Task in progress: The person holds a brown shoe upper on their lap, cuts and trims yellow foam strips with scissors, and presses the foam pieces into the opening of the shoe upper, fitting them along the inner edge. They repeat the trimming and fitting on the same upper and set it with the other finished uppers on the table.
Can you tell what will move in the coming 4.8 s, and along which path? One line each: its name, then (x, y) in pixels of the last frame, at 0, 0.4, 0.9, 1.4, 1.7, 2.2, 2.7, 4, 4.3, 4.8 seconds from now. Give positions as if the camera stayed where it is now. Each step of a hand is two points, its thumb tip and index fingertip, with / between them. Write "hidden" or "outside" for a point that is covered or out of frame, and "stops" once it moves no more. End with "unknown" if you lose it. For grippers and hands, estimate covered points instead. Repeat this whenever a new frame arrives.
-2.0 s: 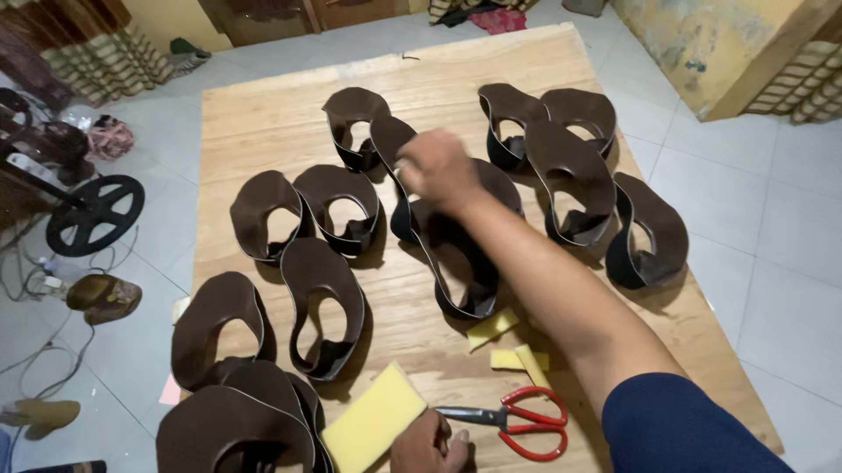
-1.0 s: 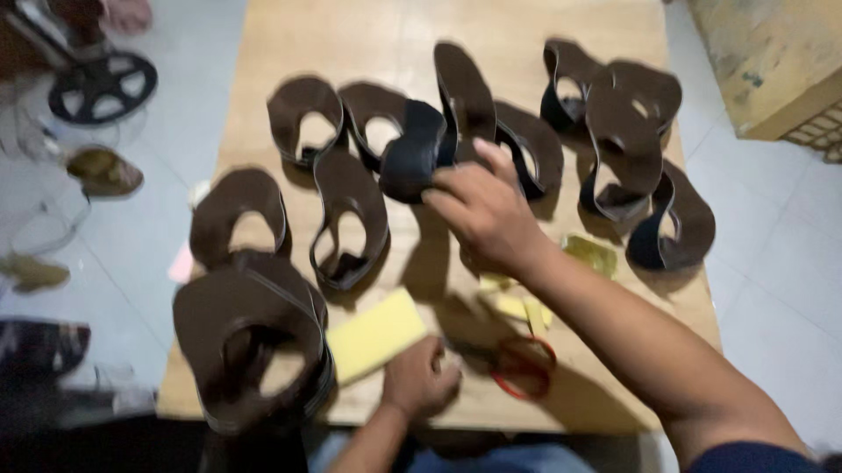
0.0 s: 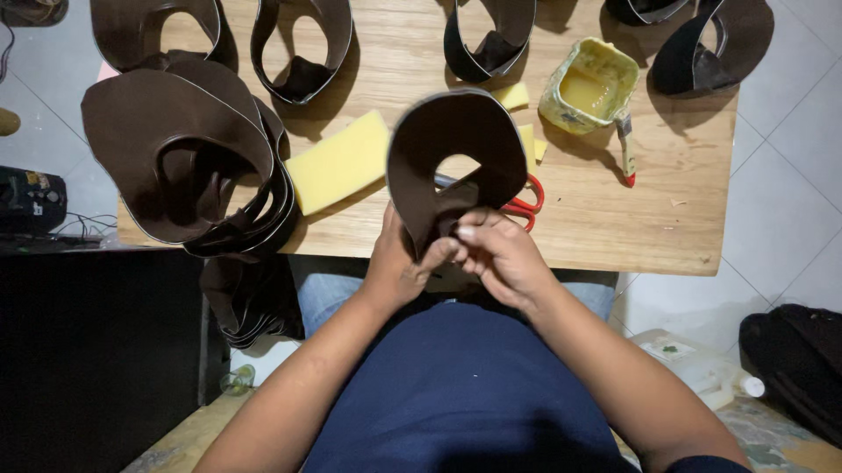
brown and black shoe upper: (455, 164) (418, 140) (441, 158) (456, 164) (455, 164) (452, 169) (453, 172) (477, 175) (490, 193) (483, 184)
left hand: (455, 239)/(426, 192) (433, 236)/(408, 191) (420, 238)/(392, 182) (418, 245)/(417, 209) (414, 229)/(423, 214) (407, 227)/(420, 224) (408, 234)/(410, 222) (429, 239)/(427, 224) (414, 240)/(412, 218) (415, 245)/(401, 210)
right hand: (468, 230)/(462, 226) (469, 236)/(456, 192) (450, 237)/(438, 186) (425, 228)/(434, 219) (426, 228)/(422, 207) (423, 234)/(428, 218) (424, 226)/(429, 214) (444, 221)/(452, 214) (429, 260)/(431, 227) (443, 230)/(441, 213)

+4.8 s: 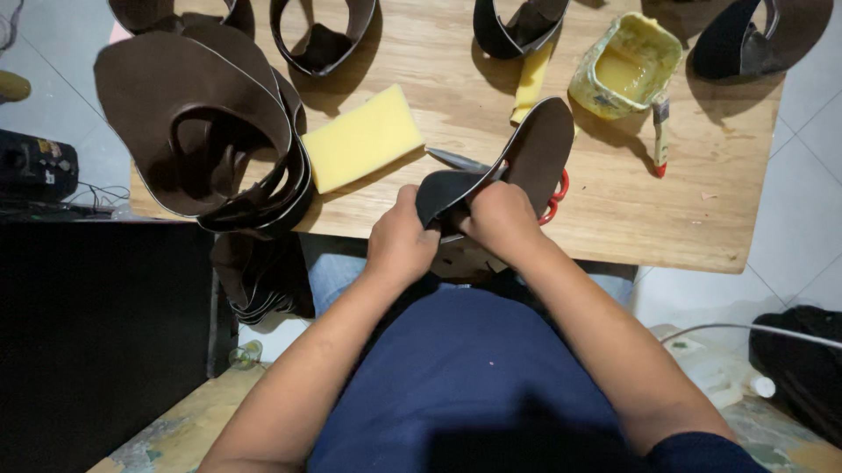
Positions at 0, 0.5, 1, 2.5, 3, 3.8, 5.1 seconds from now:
brown and black shoe upper: (507, 168) (492, 172) (477, 109) (423, 145) (400, 91) (369, 134) (398, 153)
red-handled scissors: (493, 175) (493, 175) (493, 175) (501, 177) (504, 198) (493, 252) (473, 254)
left hand: (431, 229)/(418, 192) (430, 221)/(421, 193) (454, 220)/(414, 176) (436, 251)/(411, 197) (403, 208)/(363, 143) (411, 196)/(389, 180) (402, 184)/(389, 150)
right hand: (460, 214)/(459, 196) (453, 234)/(474, 214) (481, 202)/(471, 196) (532, 190)/(538, 171) (516, 232)/(516, 214) (519, 286)/(484, 266) (474, 287)/(474, 273)

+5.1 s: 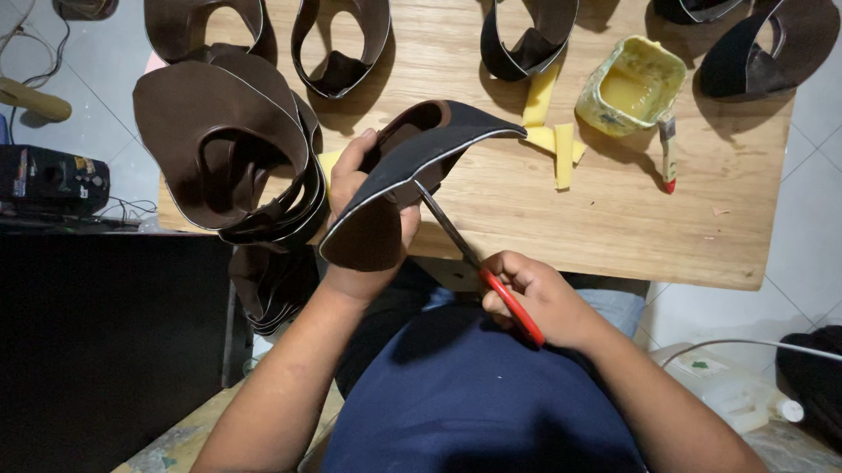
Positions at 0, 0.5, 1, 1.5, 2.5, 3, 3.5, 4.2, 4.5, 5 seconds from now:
brown and black shoe upper: (408, 171) (374, 178) (382, 180) (395, 181) (376, 156) (417, 177) (410, 239) (398, 241) (410, 242) (433, 265)
red-handled scissors: (482, 268) (483, 269) (478, 264) (478, 265) (620, 187) stops
left hand: (411, 200)/(399, 168) (411, 204)/(362, 139) (409, 203)/(370, 142) (409, 205)/(408, 177) (442, 238)/(413, 195) (471, 254)/(442, 202) (470, 271)/(457, 222) (483, 241)/(465, 234) (461, 229)/(457, 223) (491, 243)/(471, 201)
right hand: (482, 301)/(483, 286) (487, 300)/(486, 287) (483, 298)/(485, 286) (482, 295)/(490, 288) (615, 209)/(640, 192) (500, 242)/(498, 215) (492, 220)/(494, 205) (476, 236)/(486, 236) (490, 211)/(499, 208) (485, 221)/(492, 200)

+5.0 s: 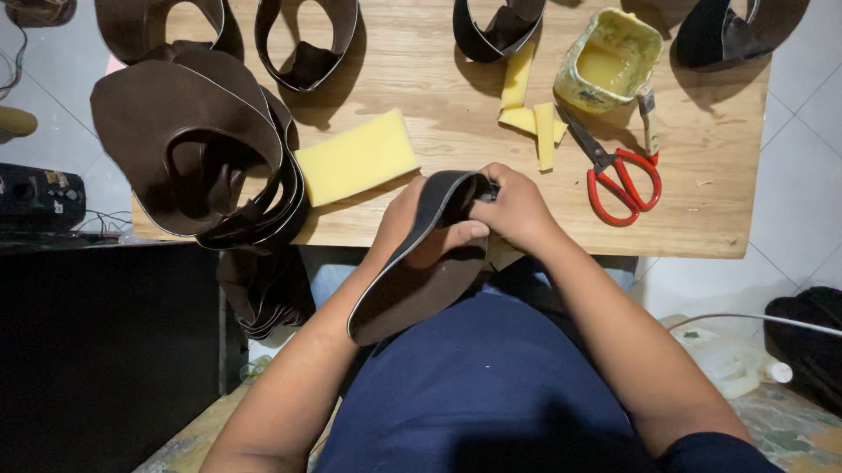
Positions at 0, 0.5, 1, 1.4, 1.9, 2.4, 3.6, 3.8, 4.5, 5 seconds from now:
brown and black shoe upper: (421, 256) (415, 258) (402, 255) (397, 228) (383, 215) (382, 216) (381, 216) (392, 224) (383, 214) (378, 213)
wide yellow foam strip: (517, 76) (517, 76) (517, 76) (517, 72) (493, 160) (459, 84) stops
short yellow foam strip: (528, 121) (528, 121) (528, 121) (528, 121) (528, 121) (513, 117) (449, 198) (443, 197) (438, 209) (448, 206)
narrow yellow foam strip: (545, 137) (545, 137) (545, 137) (545, 137) (545, 137) (524, 100) (535, 105) stops
left hand: (477, 230)/(455, 188) (472, 253)/(471, 208) (454, 242)/(452, 206) (442, 236)/(446, 216) (426, 205)/(431, 198) (427, 206)/(432, 198) (431, 204)/(432, 195) (445, 222)/(441, 199) (423, 189)/(419, 191) (426, 197)/(421, 204)
right hand: (471, 209)/(476, 187) (455, 220)/(470, 191) (461, 205)/(474, 172) (487, 99)/(504, 80) (494, 181)/(518, 156) (507, 124)/(514, 82) (447, 195)/(459, 179) (443, 189)/(454, 177) (438, 184)/(447, 182) (443, 181)/(458, 150)

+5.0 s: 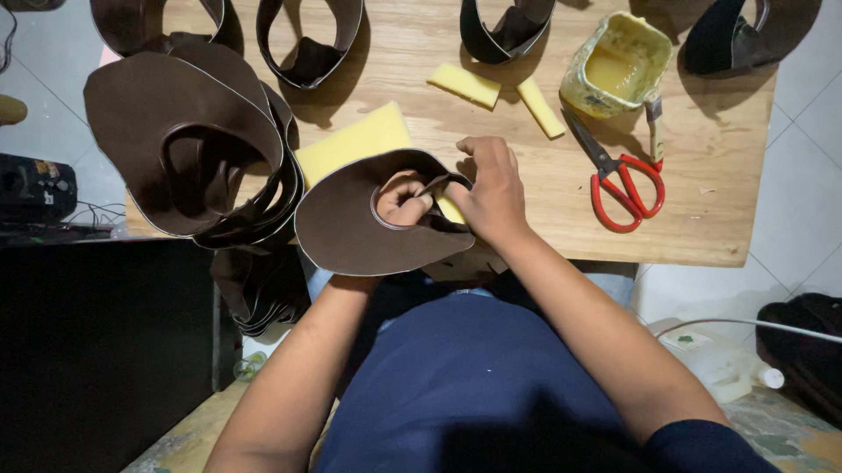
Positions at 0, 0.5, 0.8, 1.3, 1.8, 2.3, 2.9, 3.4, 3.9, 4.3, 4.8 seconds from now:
brown and black shoe upper: (379, 214) (394, 217) (400, 232) (390, 228) (401, 231) (408, 236) (391, 204) (379, 178) (364, 165) (361, 163) (360, 177)
short yellow foam strip: (450, 209) (461, 212) (457, 202) (450, 195) (447, 200) (453, 195) (442, 182) (437, 183) (433, 184) (430, 183) (433, 190)
left hand: (427, 199)/(422, 206) (453, 210)/(433, 203) (457, 229)/(438, 215) (444, 220)/(436, 201) (436, 207)/(436, 188) (428, 188)/(436, 194) (433, 185)/(425, 185) (446, 178)/(424, 169) (414, 166)/(419, 164) (412, 167)/(422, 167) (415, 178)/(420, 178)
right hand: (445, 183)/(462, 152) (450, 166)/(470, 150) (457, 172)/(482, 154) (446, 191)/(458, 192) (453, 199)/(465, 198) (457, 207)/(466, 190) (453, 185)/(456, 177) (438, 181)/(447, 170) (438, 185)/(442, 165) (437, 187)/(432, 165) (430, 182)/(443, 162)

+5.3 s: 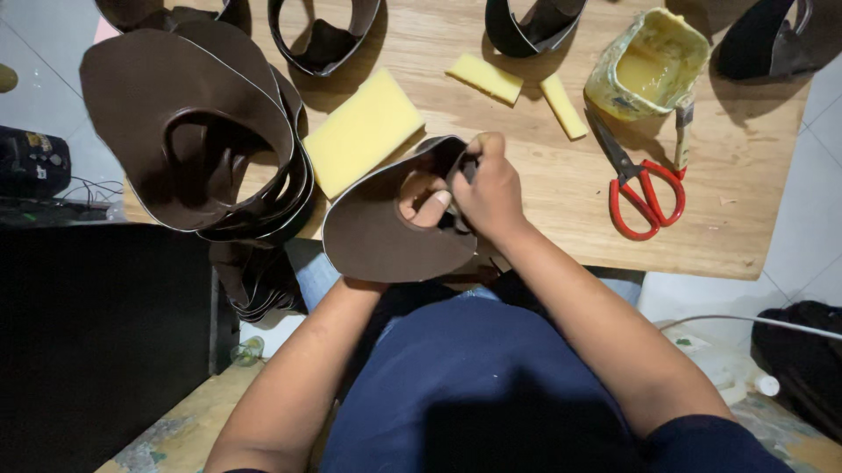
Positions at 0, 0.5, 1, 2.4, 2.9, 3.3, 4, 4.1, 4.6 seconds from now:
brown and black shoe upper: (397, 217) (537, 184) (452, 228) (459, 260) (437, 244) (406, 270) (390, 225) (393, 222) (435, 285)
left hand: (446, 199)/(445, 196) (455, 193)/(456, 164) (469, 210)/(470, 189) (446, 214)/(463, 219) (448, 215)/(460, 215) (450, 217)/(465, 213) (464, 230)/(479, 221) (465, 232)/(478, 224) (471, 233)/(470, 202)
right hand: (451, 161)/(476, 138) (465, 183)/(476, 153) (470, 180)/(493, 166) (460, 254)/(457, 228) (462, 222)/(465, 229) (459, 221)/(475, 217) (467, 220)/(482, 227) (466, 230)/(480, 225) (475, 234)/(477, 217)

